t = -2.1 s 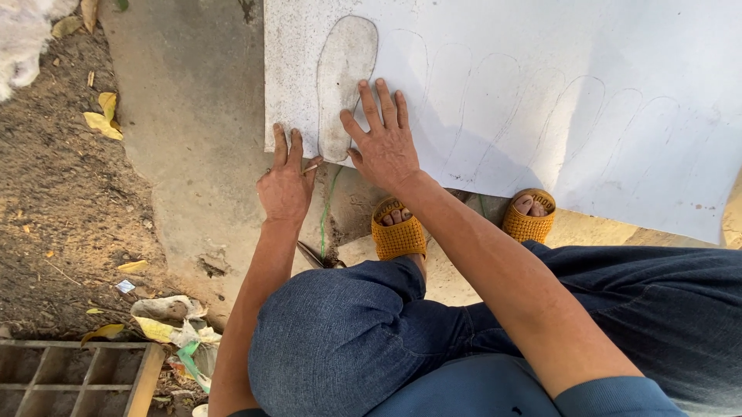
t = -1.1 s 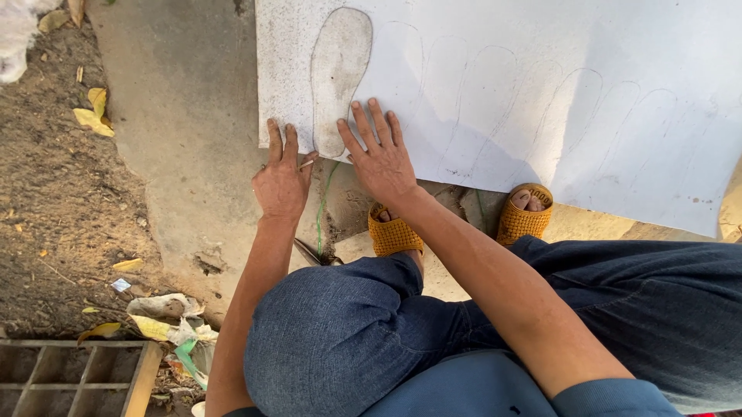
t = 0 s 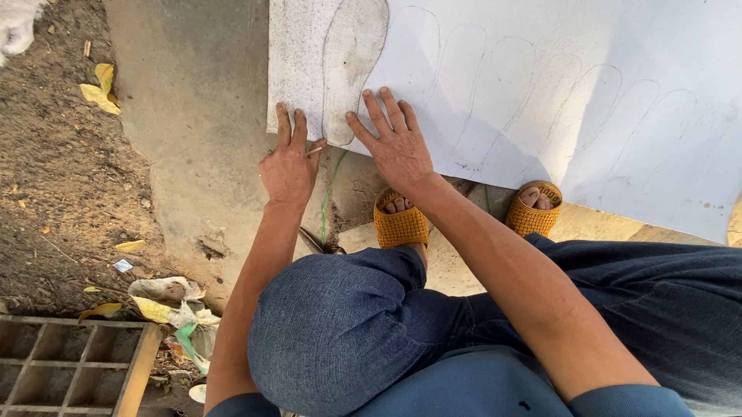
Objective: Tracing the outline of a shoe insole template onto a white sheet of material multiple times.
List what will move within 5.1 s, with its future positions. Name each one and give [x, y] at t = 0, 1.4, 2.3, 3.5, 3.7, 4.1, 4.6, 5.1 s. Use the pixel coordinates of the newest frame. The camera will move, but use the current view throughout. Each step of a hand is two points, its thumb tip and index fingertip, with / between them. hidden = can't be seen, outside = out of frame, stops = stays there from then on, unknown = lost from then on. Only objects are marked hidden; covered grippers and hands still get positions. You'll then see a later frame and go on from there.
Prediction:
thin pen refill: [314, 152] [372, 32] [390, 18] [368, 7] [367, 8] outside outside outside
left hand: [324, 140]/[300, 112] [396, 31]/[396, 22] [403, 22]/[399, 27] outside outside outside outside outside
right hand: [381, 144]/[349, 115] [363, 135]/[356, 119] [350, 107]/[332, 77] [339, 86]/[323, 53] [341, 90]/[323, 58] [342, 91]/[327, 53] [341, 72]/[334, 27] [350, 64]/[341, 34]

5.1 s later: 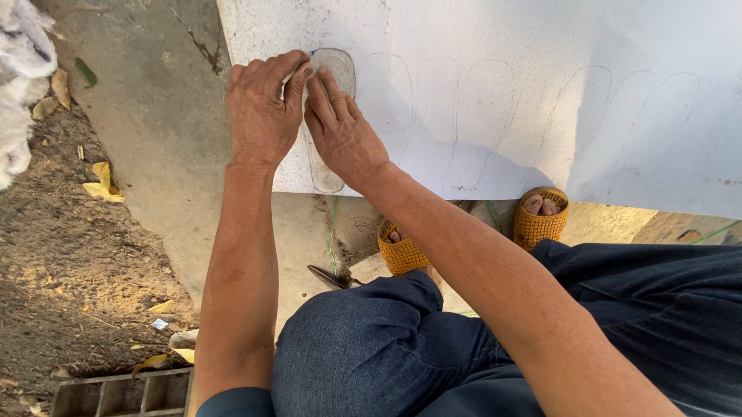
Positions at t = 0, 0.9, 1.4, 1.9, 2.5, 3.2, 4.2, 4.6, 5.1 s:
thin pen refill: [290, 79] [296, 129] [309, 162] [313, 182] [317, 196] hidden hidden hidden [337, 203]
left hand: [304, 66]/[306, 60] [299, 135]/[299, 128] [311, 173]/[314, 166] [313, 197]/[317, 188] [316, 209]/[321, 200] [332, 204]/[333, 201] [343, 183]/[345, 181] [342, 183]/[347, 178] [342, 206]/[337, 211]

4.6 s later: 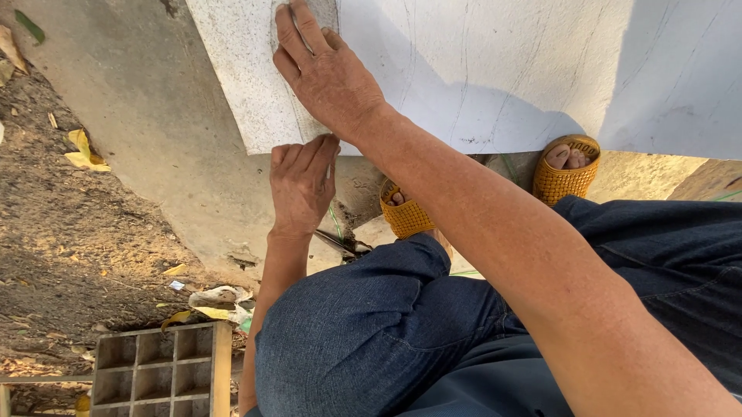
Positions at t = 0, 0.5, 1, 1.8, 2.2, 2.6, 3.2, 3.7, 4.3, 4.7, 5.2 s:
off-white shoe insole template: [312, 58] [312, 66] [306, 56] [302, 53] [302, 54] [307, 56] [306, 52] [309, 59] [313, 66] outside [249, 50]
thin pen refill: hidden [329, 167] [337, 172] [248, 101] [320, 116] [317, 126] hidden hidden hidden hidden hidden
left hand: [331, 145]/[336, 139] [334, 171]/[330, 176] [341, 178]/[331, 185] [287, 96]/[290, 90] [348, 114]/[337, 114] [344, 120]/[335, 122] [341, 81]/[336, 82] [272, 19]/outside [316, 51]/outside outside [252, 150]/[260, 141]
right hand: [309, 67]/[278, 38] [310, 73]/[282, 36] [324, 119]/[315, 108] [375, 148]/[330, 121] [346, 167]/[329, 137] [347, 164]/[349, 154] [343, 160]/[332, 143] [371, 156]/[322, 116] [386, 156]/[367, 117] [386, 160]/[370, 117] [399, 163]/[374, 126]

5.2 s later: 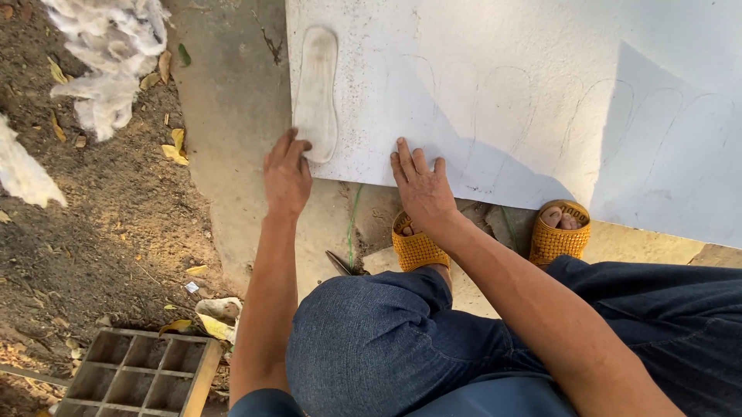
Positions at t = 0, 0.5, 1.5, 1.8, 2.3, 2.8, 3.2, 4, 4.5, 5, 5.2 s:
off-white shoe insole template: [317, 95] [315, 110] stops
thin pen refill: hidden [312, 171] [292, 185] [292, 163] [287, 166] [297, 168] [295, 169] stops
left hand: [300, 157]/[308, 150] [308, 172]/[313, 161] [307, 185]/[310, 185] [310, 160]/[312, 169] [301, 166]/[303, 172] [305, 172]/[307, 175] [304, 173]/[302, 176] [303, 169]/[308, 172] [305, 166]/[307, 173] stops
right hand: [411, 191]/[395, 158] [414, 186]/[399, 154] [416, 193]/[394, 160] [399, 192]/[389, 157] [381, 208]/[386, 158] [390, 201]/[384, 158] [367, 182]/[357, 152] [347, 175]/[325, 149] [357, 177]/[328, 153] stops

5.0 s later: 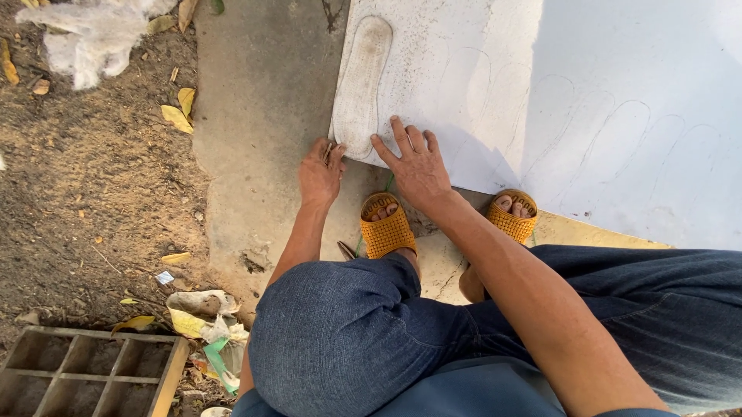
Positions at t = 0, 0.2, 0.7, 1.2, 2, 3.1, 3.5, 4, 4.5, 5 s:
thin pen refill: [328, 151] [327, 149] [326, 148] [326, 146] [305, 104] [381, 114] [387, 94] [396, 68] [392, 45] [386, 21]
left hand: [341, 146]/[342, 155] [344, 145]/[342, 155] [345, 144]/[341, 154] [346, 145]/[339, 155] [288, 80]/[305, 90] [398, 115]/[389, 115] [396, 96]/[388, 96] [402, 68]/[389, 71] [419, 14]/[405, 22] [391, 28]/[384, 25]
right hand: [401, 168]/[375, 138] [402, 169]/[375, 138] [398, 170]/[374, 139] [378, 145]/[373, 140] [386, 170]/[362, 133] [385, 180]/[369, 150] [389, 171]/[367, 138] [377, 164]/[359, 131] [368, 144]/[366, 138] [367, 116]/[363, 103]

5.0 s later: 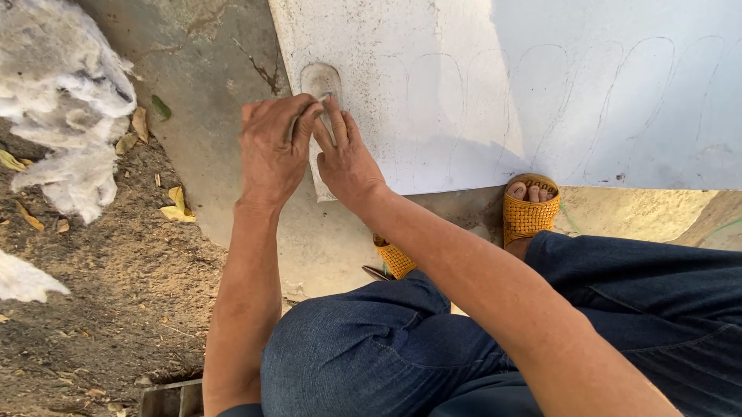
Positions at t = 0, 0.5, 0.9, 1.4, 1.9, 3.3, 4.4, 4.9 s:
thin pen refill: [315, 102] [312, 116] hidden hidden hidden hidden [291, 79] [295, 75]
left hand: [322, 110]/[316, 105] [340, 99]/[332, 103] [335, 81]/[331, 84] [330, 79]/[327, 76] [315, 78]/[317, 75] [308, 79]/[308, 76] [294, 88]/[289, 84] [296, 84]/[290, 80]
right hand: [342, 167]/[334, 153] [336, 168]/[326, 146] [330, 169]/[330, 148] [328, 150]/[316, 127] [320, 145]/[300, 113] [323, 135]/[302, 97] [327, 125]/[309, 99] [331, 126]/[310, 98]

